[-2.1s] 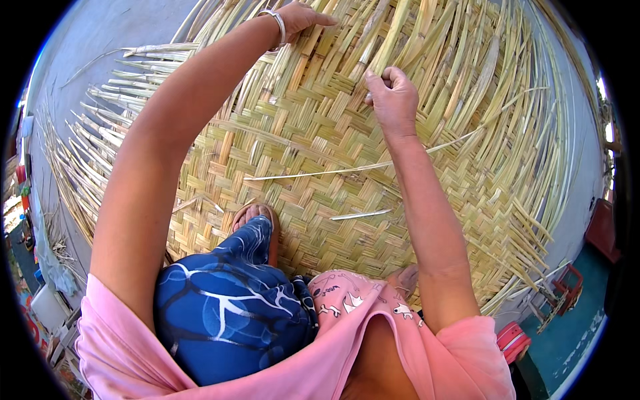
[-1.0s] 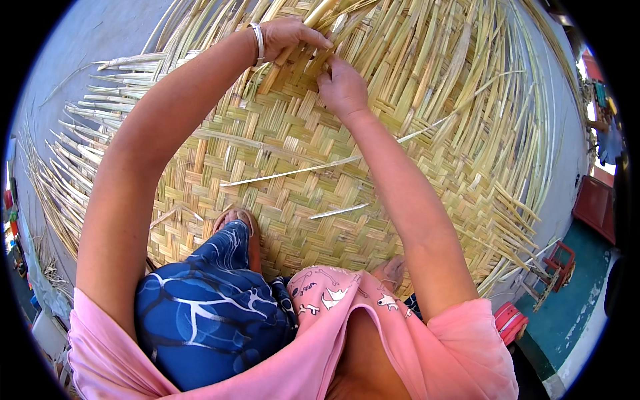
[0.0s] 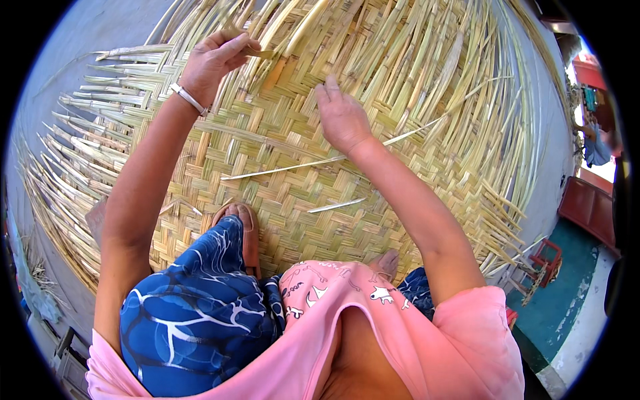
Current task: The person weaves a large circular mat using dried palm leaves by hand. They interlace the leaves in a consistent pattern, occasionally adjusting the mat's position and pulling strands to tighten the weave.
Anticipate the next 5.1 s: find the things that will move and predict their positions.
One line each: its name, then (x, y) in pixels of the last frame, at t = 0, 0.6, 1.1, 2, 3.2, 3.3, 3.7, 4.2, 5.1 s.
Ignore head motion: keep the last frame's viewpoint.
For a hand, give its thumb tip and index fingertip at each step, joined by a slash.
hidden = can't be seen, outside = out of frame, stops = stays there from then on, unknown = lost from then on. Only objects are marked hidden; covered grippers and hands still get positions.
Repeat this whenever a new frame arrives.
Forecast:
pale green palm leaf strand: (262, 53) (208, 44) (275, 1) (282, 11) (183, 39) (180, 38) outside (220, 0) outside
left hand: (236, 35)/(246, 35) (173, 28)/(181, 28) (254, 16)/(252, 9) (257, 19)/(255, 19) (150, 38)/(154, 30) (147, 35)/(152, 27) (199, 14)/(208, 7) (209, 17)/(214, 12) (226, 21)/(221, 18)
right hand: (326, 105)/(321, 90) (238, 52)/(249, 44) (260, 39)/(265, 49) (263, 37)/(265, 47) (221, 39)/(222, 28) (208, 41)/(215, 36) (217, 31)/(227, 37) stops

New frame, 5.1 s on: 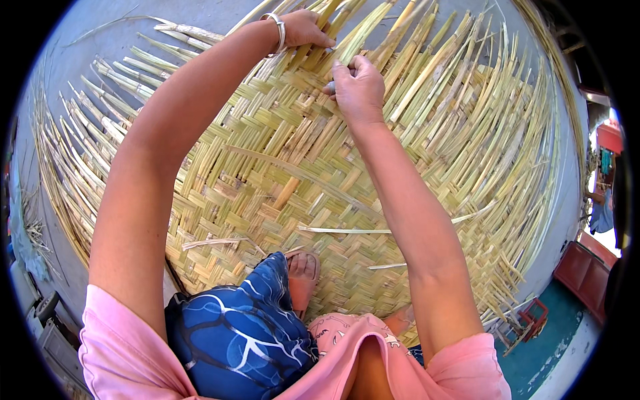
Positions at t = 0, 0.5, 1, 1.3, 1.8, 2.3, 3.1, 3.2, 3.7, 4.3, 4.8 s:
pale green palm leaf strand: (362, 33) (357, 35) (293, 46) (266, 44) hidden hidden hidden hidden hidden hidden hidden
wide dried palm leaf strip: (305, 174) (305, 174) (305, 174) (305, 174) (305, 174) (332, 142) (360, 148) (357, 148) (311, 111) (296, 125) (294, 112)
thin dried palm leaf strip: (387, 231) (387, 231) (387, 231) (387, 231) (387, 231) (380, 218) (361, 204) (342, 176) (327, 182) (322, 190) (311, 160)
left hand: (335, 49)/(324, 39) (328, 39)/(328, 34) (284, 27)/(288, 23) (264, 37)/(268, 33) (242, 102)/(246, 97) (377, 233)/(374, 222) (297, 163)/(306, 162) (307, 170)/(311, 165) (326, 180)/(326, 180) (324, 190)/(327, 188) (300, 148)/(305, 149)
right hand: (336, 62)/(338, 73) (329, 63)/(330, 68) (325, 72)/(326, 65) (330, 84)/(328, 74) (413, 240)/(416, 224) (394, 230)/(390, 228) (399, 229)/(395, 230) (399, 229)/(394, 230) (354, 192)/(346, 191) (337, 201)/(333, 197) (340, 204)/(342, 196)

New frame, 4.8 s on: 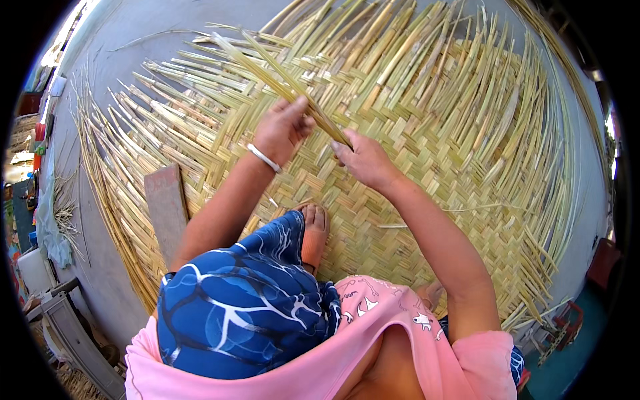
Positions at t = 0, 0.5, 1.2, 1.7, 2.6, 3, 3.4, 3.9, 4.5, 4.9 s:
wide dried palm leaf strip: (308, 103) (323, 114) (370, 143) (377, 169) (403, 177) (408, 179) (399, 165) (475, 158) (487, 166) (483, 167)
thin dried palm leaf strip: (312, 114) (329, 112) (395, 143) (410, 183) (443, 201) (444, 202) (445, 189) (498, 176) (496, 179) (494, 180)
left hand: (299, 99)/(304, 101) (230, 82)/(230, 86) (255, 69)/(256, 74) (285, 60)/(289, 64) (439, 185)/(437, 191) (430, 171)/(428, 174) (443, 141)/(437, 146) (487, 119)/(483, 93) (446, 93)/(435, 77) (445, 98)/(434, 81)
right hand: (336, 144)/(340, 144) (408, 159)/(411, 170) (470, 204)/(464, 214) (466, 250)/(467, 245) (453, 250)/(456, 248) (459, 247)/(461, 243) (455, 257)/(448, 245) (484, 218)/(482, 205) (488, 191)/(484, 186) (487, 191)/(482, 186)

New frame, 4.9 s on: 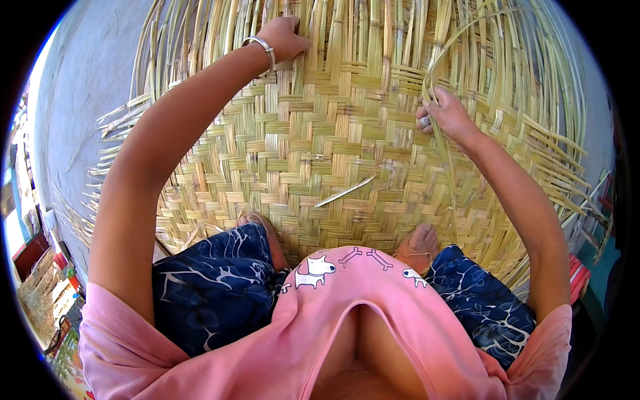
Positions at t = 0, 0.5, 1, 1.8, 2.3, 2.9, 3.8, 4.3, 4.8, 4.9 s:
wide dried palm leaf strip: (430, 76) (432, 77) (430, 77) (428, 79) (426, 65) (392, 21) (393, 41) (400, 47) (376, 23) (371, 24)
thin dried palm leaf strip: (430, 85) (433, 86) (432, 87) (431, 88) (431, 74) (397, 29) (398, 51) (406, 58) (380, 27) (374, 28)
left hand: (311, 42)/(295, 34) (311, 46)/(302, 37) (305, 48)/(300, 38) (302, 44)/(294, 33) (302, 44)/(296, 44) (327, 42)/(312, 37) (327, 41)/(316, 41) outside outside outside
right hand: (426, 102)/(420, 99) (427, 102)/(423, 100) (426, 101)/(422, 100) (425, 101)/(421, 99) (422, 85)/(418, 83) (387, 34)/(387, 32) (383, 25)/(378, 25) (385, 27)/(376, 28) (371, 36)/(370, 39) (371, 38)/(368, 39)

